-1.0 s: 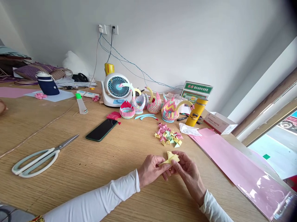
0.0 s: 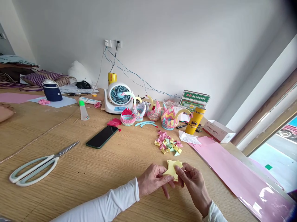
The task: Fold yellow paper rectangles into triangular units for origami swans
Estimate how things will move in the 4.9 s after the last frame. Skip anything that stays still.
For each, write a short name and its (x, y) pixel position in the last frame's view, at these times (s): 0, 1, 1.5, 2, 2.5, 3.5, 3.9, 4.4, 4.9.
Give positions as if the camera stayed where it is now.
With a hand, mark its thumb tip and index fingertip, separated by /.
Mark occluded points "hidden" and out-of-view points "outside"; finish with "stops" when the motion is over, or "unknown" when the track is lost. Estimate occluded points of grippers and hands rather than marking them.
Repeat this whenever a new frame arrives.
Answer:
small yellow paper rectangle: (173, 170) (170, 181) (167, 169) (167, 170) (168, 169) (168, 174) (169, 174) (169, 166) (169, 165)
left hand: (176, 178)/(175, 185) (174, 178)/(168, 182) (169, 168)/(166, 171) (169, 168)/(166, 173) (168, 169)/(167, 172) (169, 168)/(171, 170) (168, 166)/(170, 171) (164, 164)/(169, 165) (171, 169)/(169, 168)
right hand: (175, 167)/(178, 176) (176, 165)/(180, 177) (169, 170)/(170, 177) (170, 170)/(170, 176) (170, 169)/(170, 175) (173, 169)/(172, 171) (172, 169)/(171, 172) (170, 170)/(170, 169) (171, 169)/(169, 168)

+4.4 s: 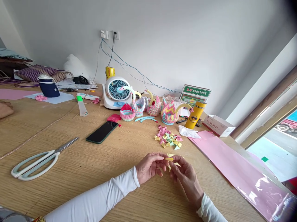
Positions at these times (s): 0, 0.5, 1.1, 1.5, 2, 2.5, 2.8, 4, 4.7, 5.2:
small yellow paper rectangle: (169, 160) (169, 158) (168, 159) (168, 160) (166, 162) (168, 162) (169, 162) (170, 166) stops
left hand: (164, 158)/(169, 159) (171, 162)/(169, 162) (171, 161)/(170, 163) (170, 163)/(169, 162) (172, 163)/(170, 164) (171, 159)/(169, 161) (171, 160)/(169, 161) (171, 163)/(169, 164) (173, 165)/(169, 169) (169, 160)/(171, 169)
right hand: (170, 163)/(170, 162) (171, 162)/(170, 161) (171, 165)/(172, 168) (171, 164)/(173, 168) (169, 166)/(171, 171) (169, 167)/(169, 167) (170, 165)/(171, 166) (173, 163)/(172, 169) (173, 165)/(173, 171) (174, 161)/(170, 166)

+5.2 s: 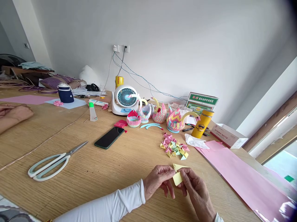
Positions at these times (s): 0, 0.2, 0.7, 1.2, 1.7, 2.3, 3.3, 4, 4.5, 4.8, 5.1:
small yellow paper rectangle: (178, 179) (178, 179) (178, 180) (178, 182) (177, 177) (177, 171) (173, 167) (174, 169) (175, 169) (176, 167) (176, 166)
left hand: (176, 171)/(178, 181) (176, 171)/(178, 180) (178, 174)/(181, 181) (180, 181)/(178, 177) (178, 174)/(174, 177) (177, 172)/(178, 178) (177, 170)/(178, 171) (178, 172)/(178, 176) (180, 177)/(179, 175) (179, 174)/(175, 175) (178, 171)/(174, 172)
right hand: (181, 172)/(177, 177) (182, 172)/(177, 177) (181, 172)/(177, 176) (179, 173)/(176, 172) (185, 171)/(178, 176) (184, 180)/(179, 176) (182, 178)/(176, 175) (181, 174)/(181, 177) stops

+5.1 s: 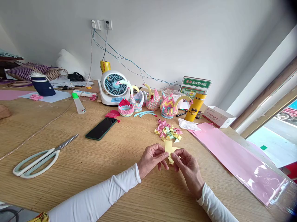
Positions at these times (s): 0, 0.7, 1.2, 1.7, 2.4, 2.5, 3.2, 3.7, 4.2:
small yellow paper rectangle: (168, 149) (169, 148) (170, 148) (170, 148) (173, 151) (173, 153) (169, 159) stops

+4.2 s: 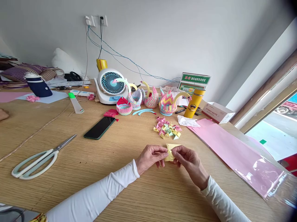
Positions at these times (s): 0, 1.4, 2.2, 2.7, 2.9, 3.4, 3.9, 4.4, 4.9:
small yellow paper rectangle: (169, 155) (170, 156) (171, 152) (171, 150) (170, 151) (170, 152) (168, 151) (167, 151) (166, 146)
left hand: (170, 155)/(170, 154) (169, 155)/(169, 153) (170, 155)/(165, 152) (170, 154)/(166, 149) (171, 155)/(168, 151) (170, 155)/(167, 155) (169, 154)/(165, 154) (168, 153)/(165, 154) (164, 147)/(163, 144)

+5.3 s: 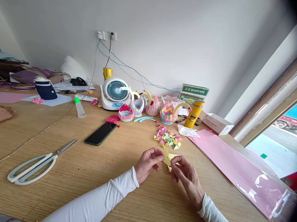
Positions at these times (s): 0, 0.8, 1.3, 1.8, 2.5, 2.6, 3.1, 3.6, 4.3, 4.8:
left hand: (166, 157)/(163, 155) (168, 158)/(167, 160) (169, 161)/(168, 164) (171, 165)/(170, 169) (170, 161)/(170, 164) (170, 162)/(169, 165) (170, 161)/(170, 163) (170, 161)/(169, 161) (168, 161)/(170, 163) (169, 163)/(172, 162)
right hand: (172, 165)/(171, 166) (170, 165)/(172, 155) (175, 162)/(173, 156) (175, 162)/(173, 156) (170, 162)/(173, 153) (170, 162)/(174, 153) (173, 161)/(174, 153) (172, 162)/(171, 163) (169, 163)/(168, 162) (169, 163)/(167, 163)

